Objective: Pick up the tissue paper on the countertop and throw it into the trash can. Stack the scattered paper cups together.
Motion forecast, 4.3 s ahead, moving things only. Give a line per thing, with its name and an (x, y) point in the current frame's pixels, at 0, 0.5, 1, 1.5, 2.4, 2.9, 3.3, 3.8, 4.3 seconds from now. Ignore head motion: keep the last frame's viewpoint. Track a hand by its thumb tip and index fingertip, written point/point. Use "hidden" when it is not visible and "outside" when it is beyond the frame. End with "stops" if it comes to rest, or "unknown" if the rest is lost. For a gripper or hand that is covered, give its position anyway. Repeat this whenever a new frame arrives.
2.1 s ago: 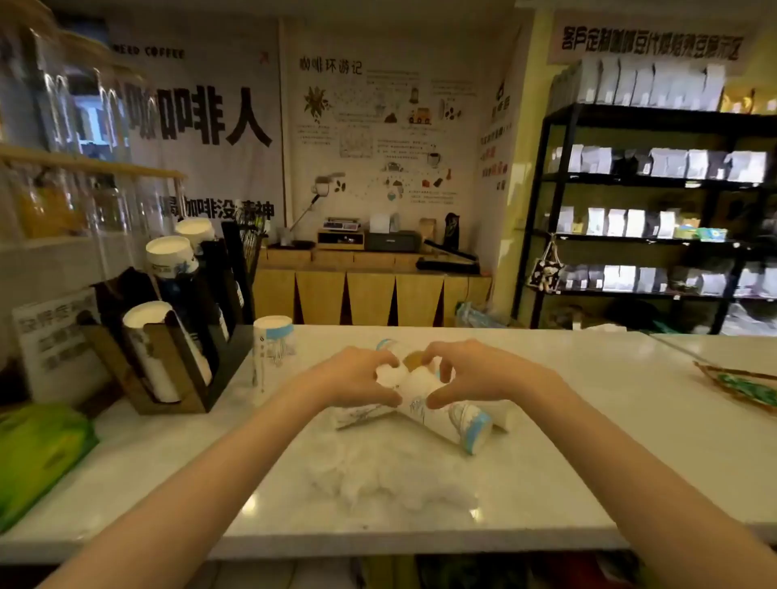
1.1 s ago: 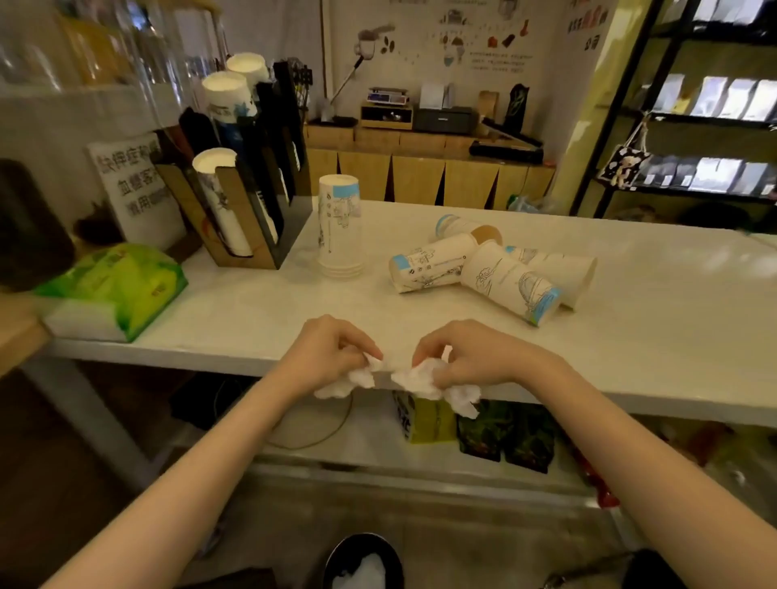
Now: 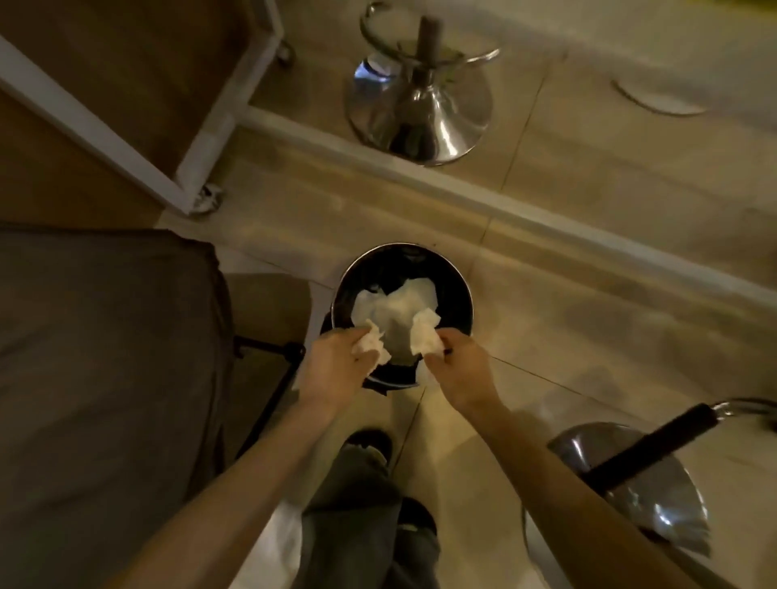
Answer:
left hand: (376, 351)/(373, 330) (383, 333)/(377, 304) (413, 308)/(317, 77) unknown
right hand: (430, 352)/(431, 333) (413, 342)/(428, 308) (535, 274)/(537, 141) unknown

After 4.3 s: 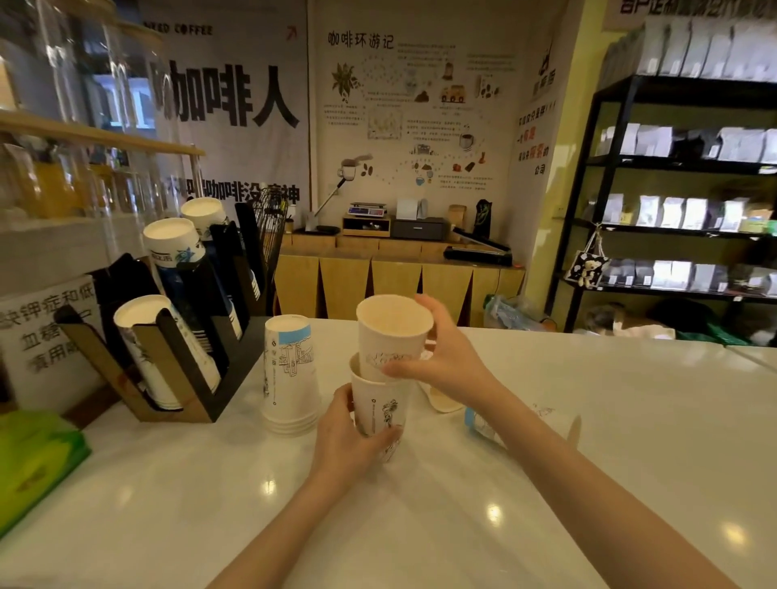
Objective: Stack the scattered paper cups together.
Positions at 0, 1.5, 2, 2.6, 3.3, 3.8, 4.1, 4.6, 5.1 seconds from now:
white printed paper cup with blue band: (380, 410) (377, 410) (377, 410) (377, 410) (377, 410) (380, 417) (380, 418) (380, 416) (382, 382)
white printed paper cup with blue band: (442, 398) (454, 376) (482, 325) (376, 316) hidden hidden hidden hidden hidden
white printed paper cup with blue band: (544, 429) (532, 427) (576, 378) (514, 279) (381, 309) (381, 336) (375, 345) (385, 347) hidden
left hand: (404, 429)/(364, 382) (449, 373)/(449, 350) (454, 292)/(459, 284) (342, 274)/(352, 266) (335, 338)/(349, 337) (352, 333)/(371, 345) (345, 333)/(368, 344) (384, 343)/(369, 304) (382, 359)/(382, 308)
right hand: (381, 362)/(414, 293) (548, 451)/(570, 388) (614, 367)/(596, 367) (571, 253)/(541, 252) (377, 287)/(394, 241) (355, 350)/(363, 301) (348, 366)/(362, 318) (386, 420)/(395, 350) (380, 429)/(385, 382)

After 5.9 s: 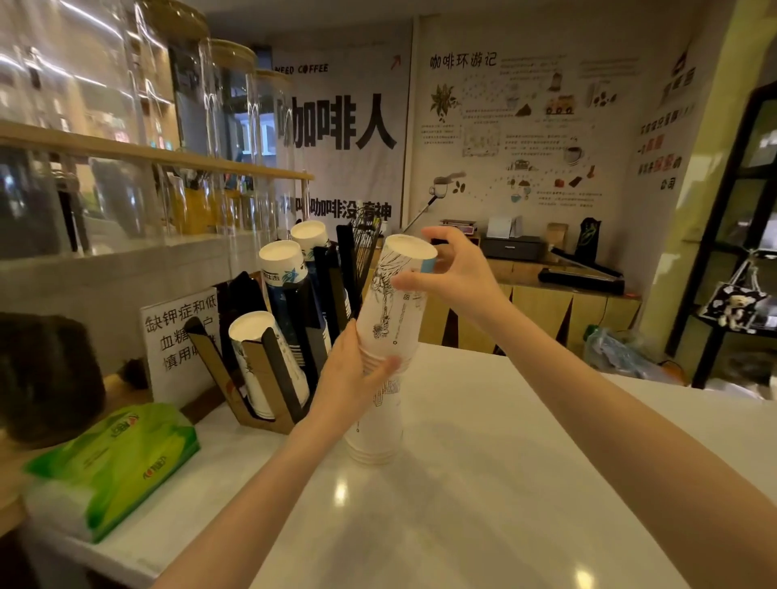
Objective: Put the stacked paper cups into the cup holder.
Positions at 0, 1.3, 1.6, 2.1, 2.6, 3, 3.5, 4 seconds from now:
white printed paper cup with blue band: (397, 295) (374, 374) (372, 371) (359, 236) (246, 206) (243, 276) (250, 313) (252, 313)
short stack of white paper cups: (376, 425) (366, 457) (363, 457) (320, 341) (197, 298) hidden hidden hidden
left hand: (404, 354)/(372, 314) (381, 433)/(349, 395) (378, 430)/(350, 393) (353, 307)/(330, 260) (248, 268)/(236, 236) (249, 328)/(239, 299) (248, 344)/(237, 314) (246, 332)/(225, 288)
right hand: (393, 278)/(420, 232) (395, 350)/(393, 371) (389, 376)/(385, 392) (379, 265)/(367, 279) (263, 240)/(268, 247) (267, 285)/(271, 290) (289, 323)/(279, 334) (311, 325)/(302, 330)

